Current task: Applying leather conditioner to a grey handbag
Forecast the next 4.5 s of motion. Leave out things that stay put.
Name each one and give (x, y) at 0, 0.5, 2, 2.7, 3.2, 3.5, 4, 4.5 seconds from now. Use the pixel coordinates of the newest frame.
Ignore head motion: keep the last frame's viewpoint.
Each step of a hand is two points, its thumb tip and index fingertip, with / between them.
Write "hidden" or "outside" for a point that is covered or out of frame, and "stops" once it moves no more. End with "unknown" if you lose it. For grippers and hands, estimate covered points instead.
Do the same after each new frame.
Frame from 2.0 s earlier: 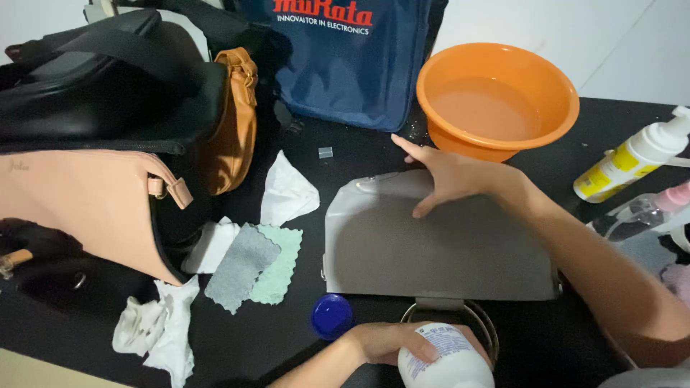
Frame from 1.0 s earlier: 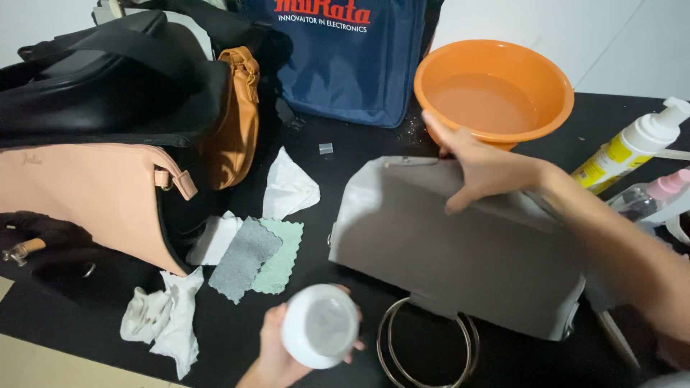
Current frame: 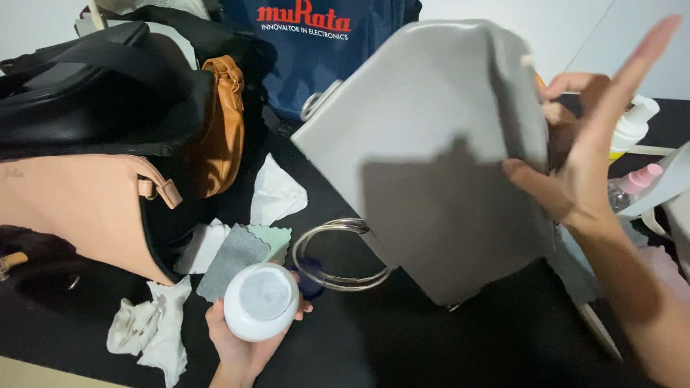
grey handbag with metal ring handles: (431, 162) (537, 164) (455, 237) stops
white jar of leather conditioner: (261, 302) (264, 299) (282, 321) (325, 229) (374, 232) (380, 243) (409, 267) (408, 272)
left hand: (220, 298)/(277, 270) (223, 293)/(279, 264) (236, 325)/(294, 279) (294, 220)/(318, 193) (344, 225)/(384, 209) (352, 235)/(387, 216) (395, 272)/(418, 235) (402, 286)/(417, 239)
right hand: (503, 143)/(666, 44) (541, 199)/(534, 187) (552, 286)/(571, 253) (482, 250)/(467, 214) (444, 272)/(464, 229) (452, 271)/(448, 283) (418, 312)/(435, 287) (453, 302)/(430, 317)

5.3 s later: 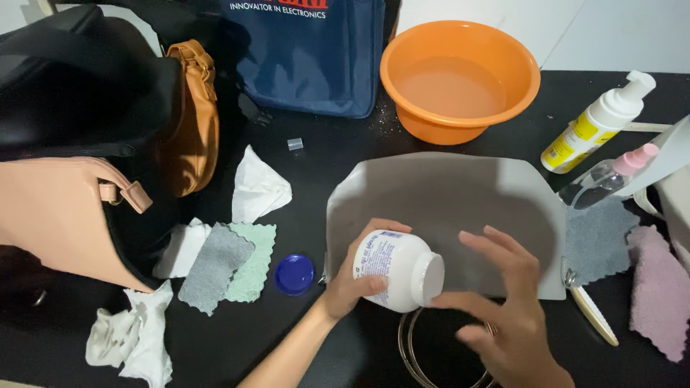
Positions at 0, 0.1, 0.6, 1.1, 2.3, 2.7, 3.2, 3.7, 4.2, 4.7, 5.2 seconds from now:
white jar of leather conditioner: (397, 271) (395, 267) (396, 269) (386, 261) (386, 252) stops
left hand: (385, 283)/(405, 233) (381, 279)/(401, 230) (385, 279)/(403, 232) (369, 273)/(393, 222) (371, 259)/(389, 218) stops
right hand: (468, 335)/(432, 303) (494, 299)/(438, 302) (505, 256)/(477, 247) (528, 261)/(491, 217) (501, 259)/(520, 253) (474, 314)/(474, 264) (504, 281)/(514, 235) (485, 306)/(454, 246) (438, 303)/(497, 247) (521, 346)/(456, 288) (497, 292)/(546, 239)

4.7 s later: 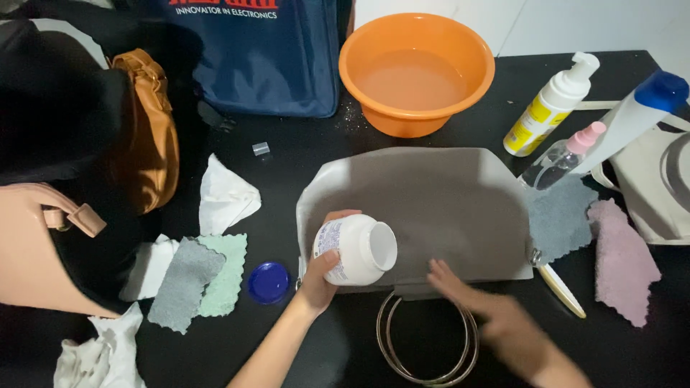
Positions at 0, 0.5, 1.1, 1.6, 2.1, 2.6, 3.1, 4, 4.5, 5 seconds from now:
right hand: (491, 332)/(431, 280) (472, 279)/(515, 223) (433, 285)/(458, 213) (416, 263)/(448, 190) (422, 232)/(464, 164) (447, 260)/(492, 193) (445, 295)/(499, 238) (491, 288)/(474, 267) (503, 309)/(506, 267) (509, 305)/(516, 273)

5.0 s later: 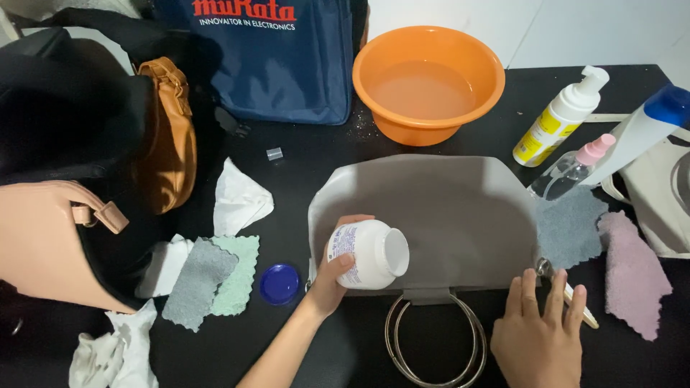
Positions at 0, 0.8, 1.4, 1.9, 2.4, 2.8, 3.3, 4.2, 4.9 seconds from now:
right hand: (513, 312)/(519, 279) (506, 311)/(487, 278) (483, 311)/(456, 279) (498, 299)/(497, 304) (479, 323)/(449, 270) (507, 308)/(520, 274) (439, 300)/(401, 252) (414, 277)/(411, 228) (421, 317)/(421, 301)

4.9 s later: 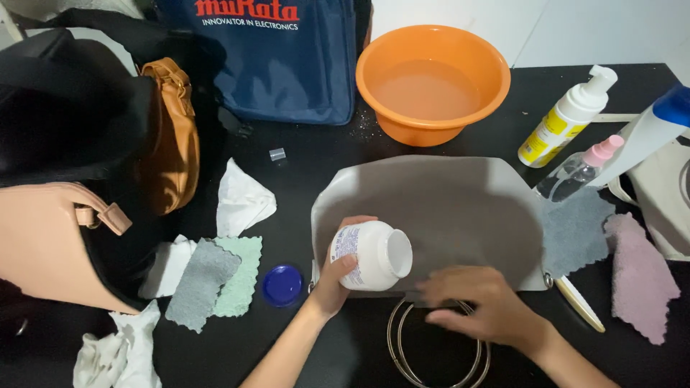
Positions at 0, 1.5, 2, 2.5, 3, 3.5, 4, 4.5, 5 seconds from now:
left hand: (355, 260)/(373, 225) (355, 261)/(373, 227) (351, 256)/(371, 224) (347, 255)/(368, 219) (353, 241)/(359, 223) (347, 253)/(368, 223) (349, 237)/(365, 219) (347, 257)/(368, 223) (349, 256)/(370, 225)
right hand: (426, 322)/(426, 306) (464, 319)/(457, 279) (457, 274)/(465, 228) (400, 248)/(428, 183) (402, 254)/(423, 191) (439, 281)/(437, 279) (413, 275)/(406, 255) (455, 199)/(490, 149) (441, 189)/(447, 200)

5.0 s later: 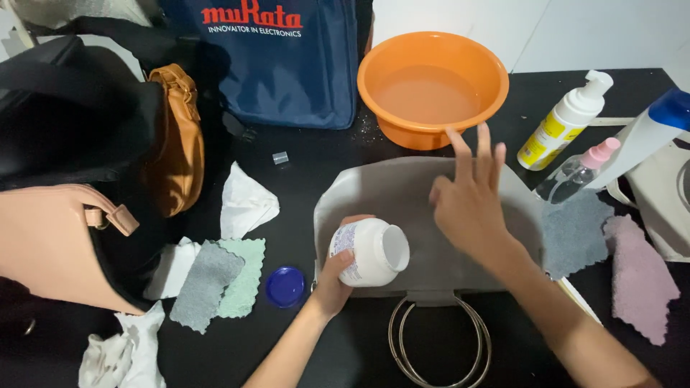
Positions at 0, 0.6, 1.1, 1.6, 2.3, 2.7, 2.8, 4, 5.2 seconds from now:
white jar of leather conditioner: (368, 252) (370, 255) (372, 257) (313, 227) stops
left hand: (351, 255)/(371, 225) (357, 258)/(373, 224) (359, 264)/(374, 224) (277, 225)/(321, 204) (276, 226)/(320, 203) (275, 225)/(316, 202) (277, 222)/(316, 203) (273, 214)/(320, 200) (270, 209)/(310, 195)
right hand: (440, 190)/(446, 201) (429, 261)/(398, 264) (443, 283)/(405, 277) (437, 218)/(387, 178) (432, 229)/(378, 200) (423, 239)/(368, 223) (420, 236)/(362, 229) (408, 245)/(368, 244) (400, 263)/(365, 268)

